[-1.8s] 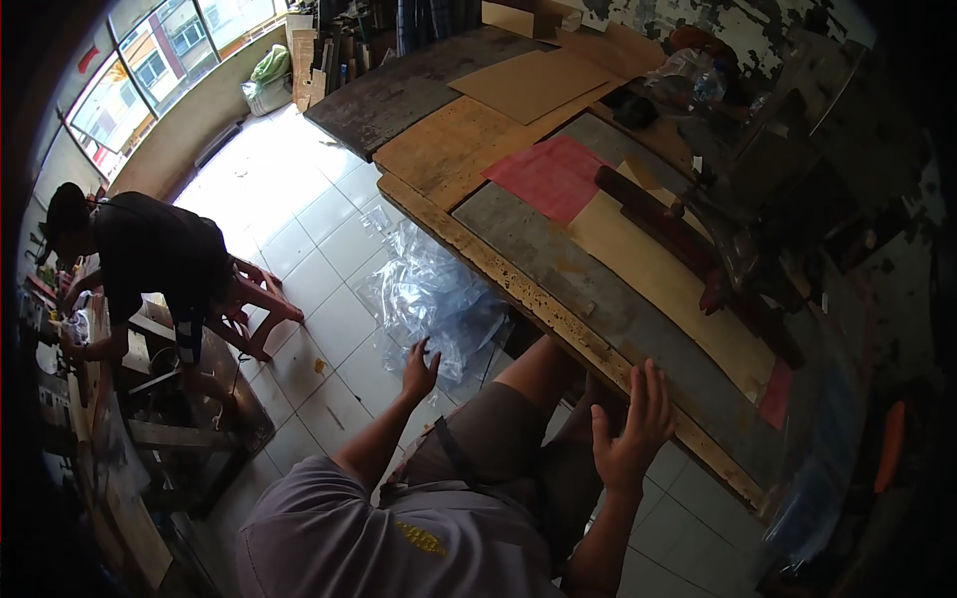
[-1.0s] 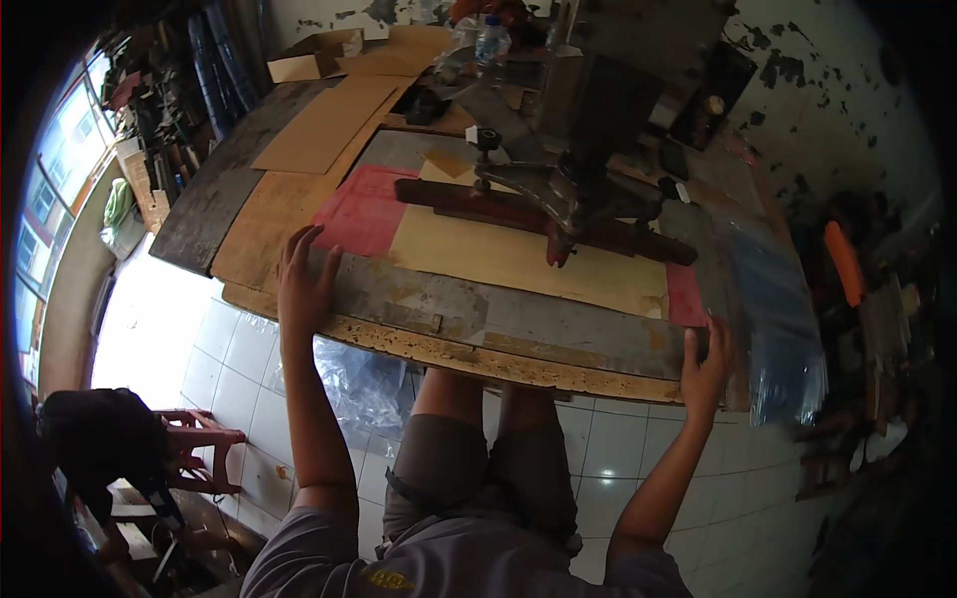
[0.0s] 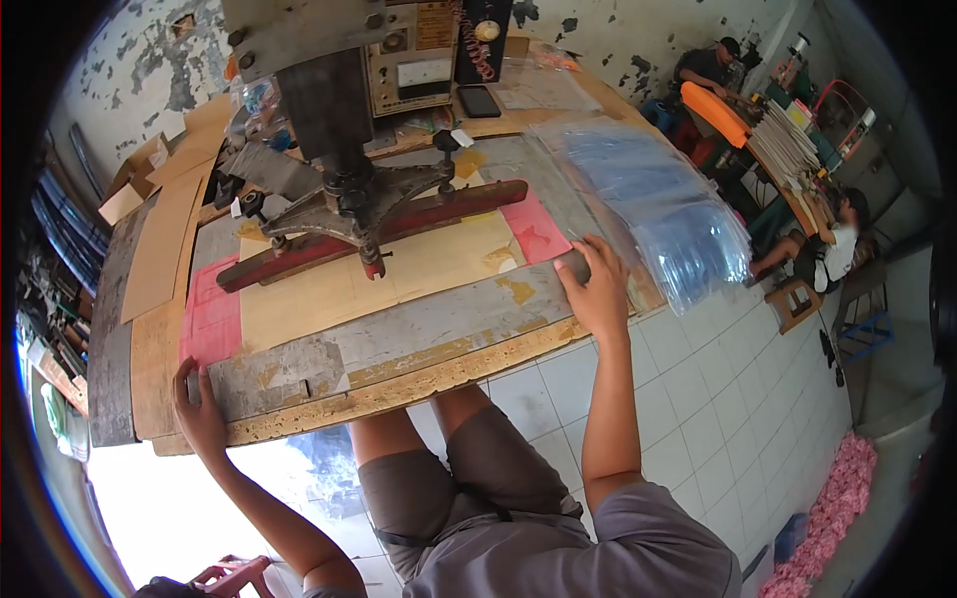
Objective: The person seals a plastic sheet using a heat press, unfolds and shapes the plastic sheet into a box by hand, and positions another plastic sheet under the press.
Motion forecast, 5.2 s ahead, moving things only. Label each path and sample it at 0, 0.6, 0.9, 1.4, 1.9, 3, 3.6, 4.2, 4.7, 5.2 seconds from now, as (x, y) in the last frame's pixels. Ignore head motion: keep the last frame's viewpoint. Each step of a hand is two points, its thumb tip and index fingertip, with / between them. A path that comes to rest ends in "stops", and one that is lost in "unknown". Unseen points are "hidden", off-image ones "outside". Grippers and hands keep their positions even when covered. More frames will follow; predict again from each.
clear plastic sheet: hidden hidden (699, 254) (697, 252) (729, 225) (658, 242) (533, 500) (388, 448) (452, 478) (532, 522)
left hand: (199, 370)/(190, 362) (202, 369)/(193, 361) (202, 370)/(192, 362) (202, 371)/(193, 361) (201, 372)/(193, 363) (204, 374)/(195, 363) (377, 595)/(320, 462) (287, 381)/(272, 369) (306, 463)/(285, 443) (443, 571)/(433, 475)
right hand: (560, 266)/(577, 243) (655, 284)/(683, 264) (671, 285)/(682, 271) (698, 273)/(696, 272) (770, 186)/(769, 177) (688, 302)/(684, 290) (612, 449)/(605, 427) (508, 411)/(483, 362) (599, 425)/(612, 410) (621, 497)/(628, 475)

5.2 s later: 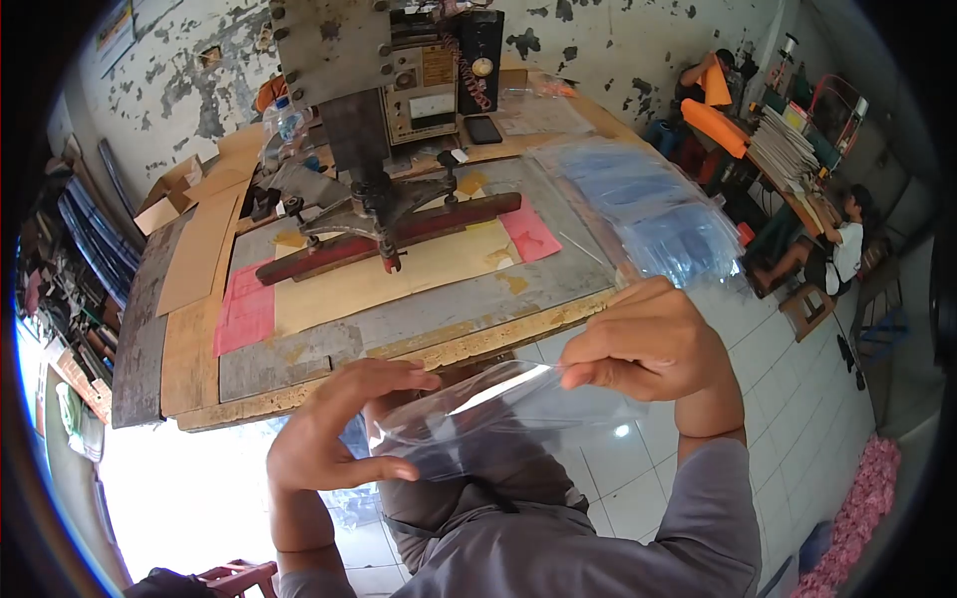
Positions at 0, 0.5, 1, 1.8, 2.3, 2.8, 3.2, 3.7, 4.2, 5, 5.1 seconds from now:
clear plastic sheet: (493, 416) (526, 442) (491, 425) (465, 417) (422, 433) (430, 403) (435, 422) (435, 427) (473, 432) (458, 455) (457, 456)
left hand: (423, 482)/(419, 377) (466, 492)/(466, 454) (367, 461)/(331, 457) (264, 437)/(297, 436) (264, 421)/(329, 428) (316, 388)/(332, 418) (327, 395)/(347, 403) (376, 398)/(398, 403) (438, 409)/(424, 399) (463, 429)/(461, 406) (466, 431)/(465, 403)
right hand: (565, 388)/(567, 365) (541, 451)/(511, 433) (581, 402)/(559, 369) (587, 359)/(578, 331) (497, 446)/(482, 404) (546, 365)/(544, 349) (566, 368)/(564, 350) (505, 399)/(503, 376) (550, 358)/(535, 356) (479, 423)/(463, 395) (479, 415)/(462, 389)

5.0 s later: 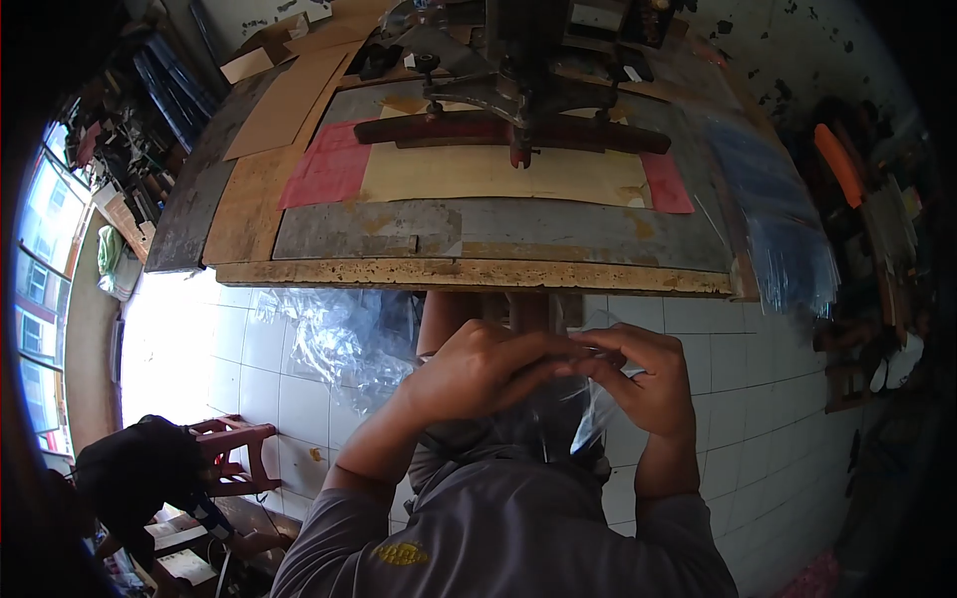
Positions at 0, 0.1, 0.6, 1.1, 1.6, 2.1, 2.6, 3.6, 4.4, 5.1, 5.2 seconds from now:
clear plastic sheet: (546, 401) (544, 401) (583, 348) (519, 257) (518, 246) (516, 247) (516, 247) (515, 259) stops
left hand: (565, 373)/(574, 346) (563, 376)/(576, 344) (469, 369)/(476, 348) (425, 210)/(417, 178) (431, 220)/(421, 182) (431, 218)/(426, 185) (428, 215)/(425, 183) (420, 214)/(421, 190) (421, 214)/(420, 190) (423, 217)/(421, 192) (426, 222)/(423, 200)
right hand: (579, 371)/(576, 334) (583, 362)/(579, 327) (704, 285)/(703, 275) (618, 197)/(619, 197) (624, 195)/(618, 191) (627, 193)/(617, 185) (634, 208)/(620, 195) (626, 219)/(623, 215) (622, 220)/(620, 216) (617, 221)/(616, 219) (617, 223)/(621, 227)

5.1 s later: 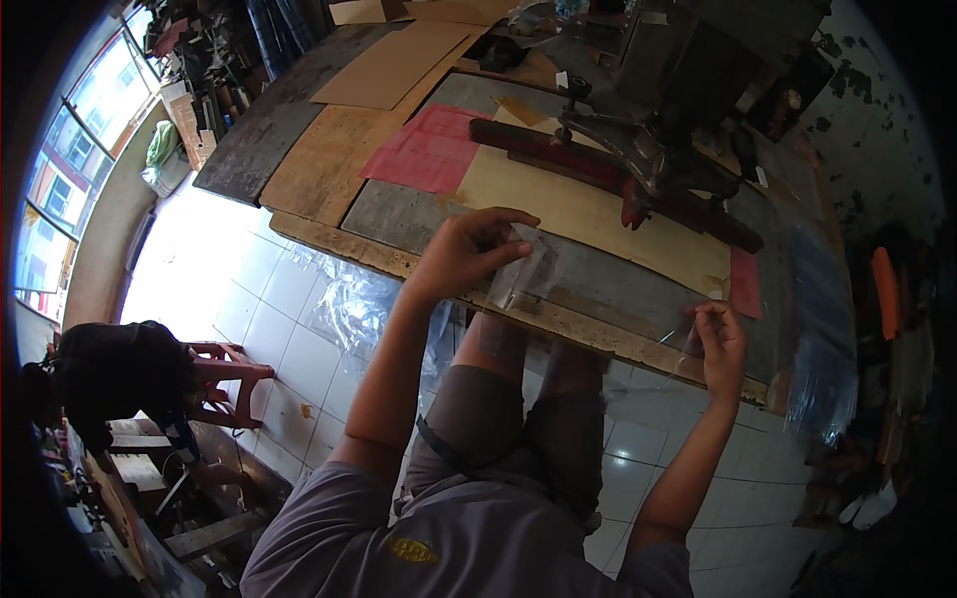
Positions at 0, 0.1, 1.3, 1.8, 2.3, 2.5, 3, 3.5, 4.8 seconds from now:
clear plastic sheet: (601, 323) (599, 323) (609, 333) (617, 329) (617, 332) (616, 331) (618, 333) (616, 329) (611, 328)
left hand: (528, 250)/(531, 222) (529, 256)/(531, 231) (531, 269)/(533, 240) (529, 265)/(531, 237) (530, 263)/(531, 238) (530, 264)/(531, 238) (528, 262)/(529, 238) (532, 263)/(537, 229) (531, 253)/(534, 240)
right hand: (700, 313)/(698, 310) (699, 315)/(700, 318) (718, 329)/(725, 332) (728, 333)/(737, 334) (730, 335)/(742, 337) (730, 333)/(742, 334) (739, 337)/(756, 322) (732, 309)/(746, 301) (719, 313)/(730, 313)

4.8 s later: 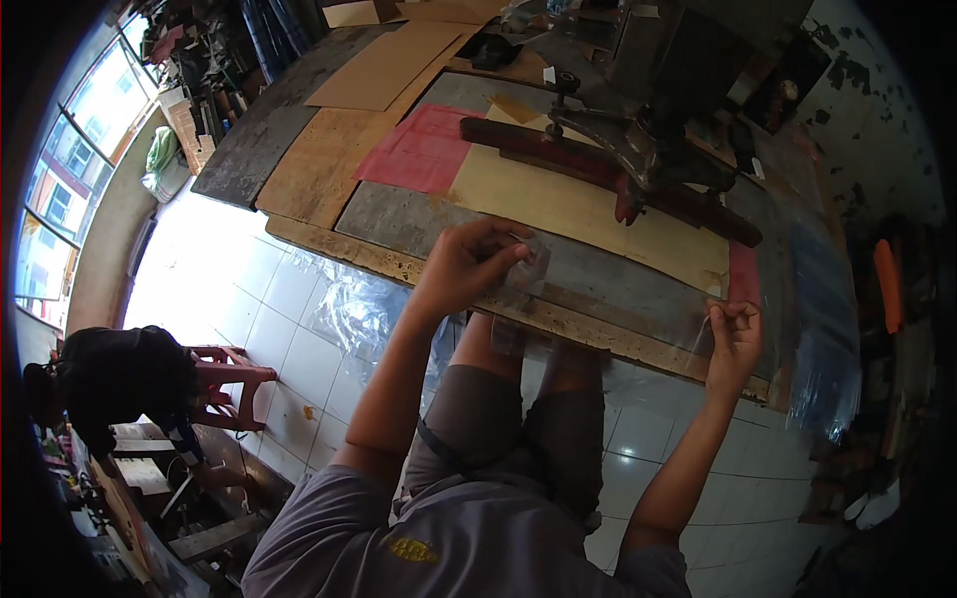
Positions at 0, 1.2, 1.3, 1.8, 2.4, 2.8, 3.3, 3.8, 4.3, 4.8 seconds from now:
clear plastic sheet: (606, 326) (604, 326) (604, 326) (606, 307) (597, 298) (598, 294) (598, 294) (603, 288) stops
left hand: (522, 251)/(525, 238) (522, 249)/(523, 238) (522, 250)/(522, 238) (524, 213)/(520, 193) (535, 188)/(538, 184) (534, 191)/(537, 184) (532, 195)/(538, 185) (534, 193)/(545, 180) (537, 186)/(544, 175) (536, 185)/(544, 174)
right hand: (717, 308)/(728, 309) (716, 308)/(726, 310) (716, 308)/(725, 309) (714, 273)/(723, 270) (700, 243)/(703, 241) (700, 246)/(700, 243) (706, 261)/(698, 238) (711, 260)/(702, 237) stops

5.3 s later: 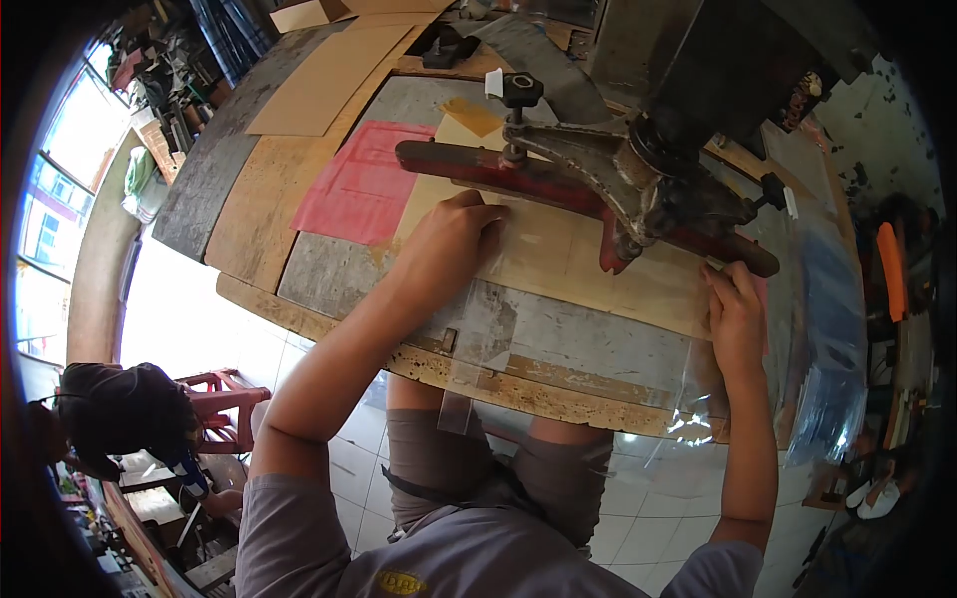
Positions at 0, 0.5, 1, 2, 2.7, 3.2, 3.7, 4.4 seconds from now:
left hand: (494, 227)/(502, 212) (495, 224)/(504, 209) (494, 224)/(504, 207) (493, 226)/(503, 215) (495, 225)/(502, 211) (495, 224)/(504, 210) (511, 263)/(507, 231) (515, 291)/(536, 249)
right hand: (719, 291)/(707, 267) (716, 292)/(705, 268) (717, 291)/(708, 267) (713, 291)/(707, 269) (715, 291)/(706, 269) (716, 289)/(709, 267) (703, 299)/(704, 281) (703, 311)/(692, 281)

